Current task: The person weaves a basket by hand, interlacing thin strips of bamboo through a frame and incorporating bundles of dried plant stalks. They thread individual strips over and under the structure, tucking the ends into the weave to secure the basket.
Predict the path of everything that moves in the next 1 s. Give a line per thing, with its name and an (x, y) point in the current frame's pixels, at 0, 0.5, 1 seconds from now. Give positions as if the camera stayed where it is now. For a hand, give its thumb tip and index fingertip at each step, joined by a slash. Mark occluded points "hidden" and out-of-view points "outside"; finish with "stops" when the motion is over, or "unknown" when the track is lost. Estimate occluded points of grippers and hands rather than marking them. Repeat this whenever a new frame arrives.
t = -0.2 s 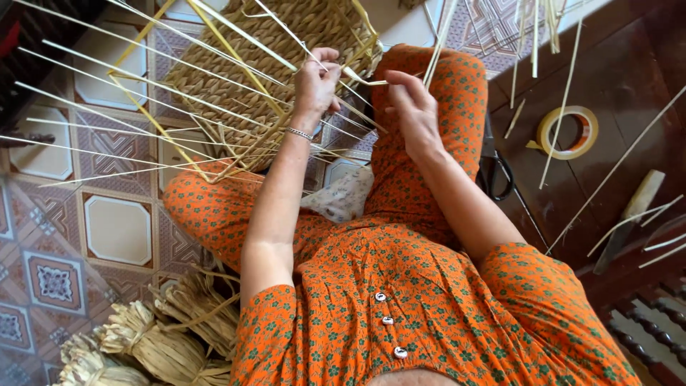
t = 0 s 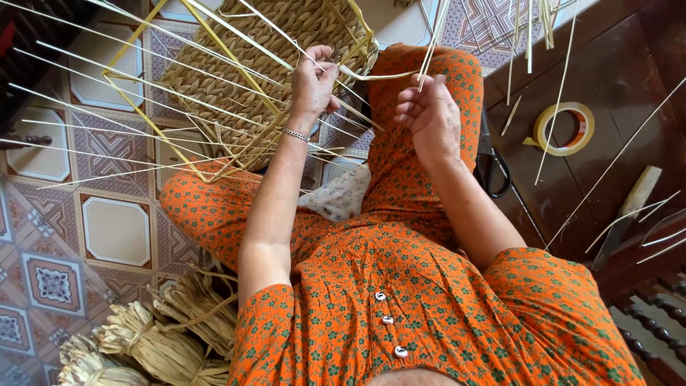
thin bamboo strips: (433, 43) (431, 41) (380, 108)
left hand: (335, 65)/(330, 53) (326, 95)/(307, 72) (374, 95)/(383, 95)
right hand: (436, 83)/(417, 84) (422, 82)/(414, 85) (349, 191)/(352, 191)

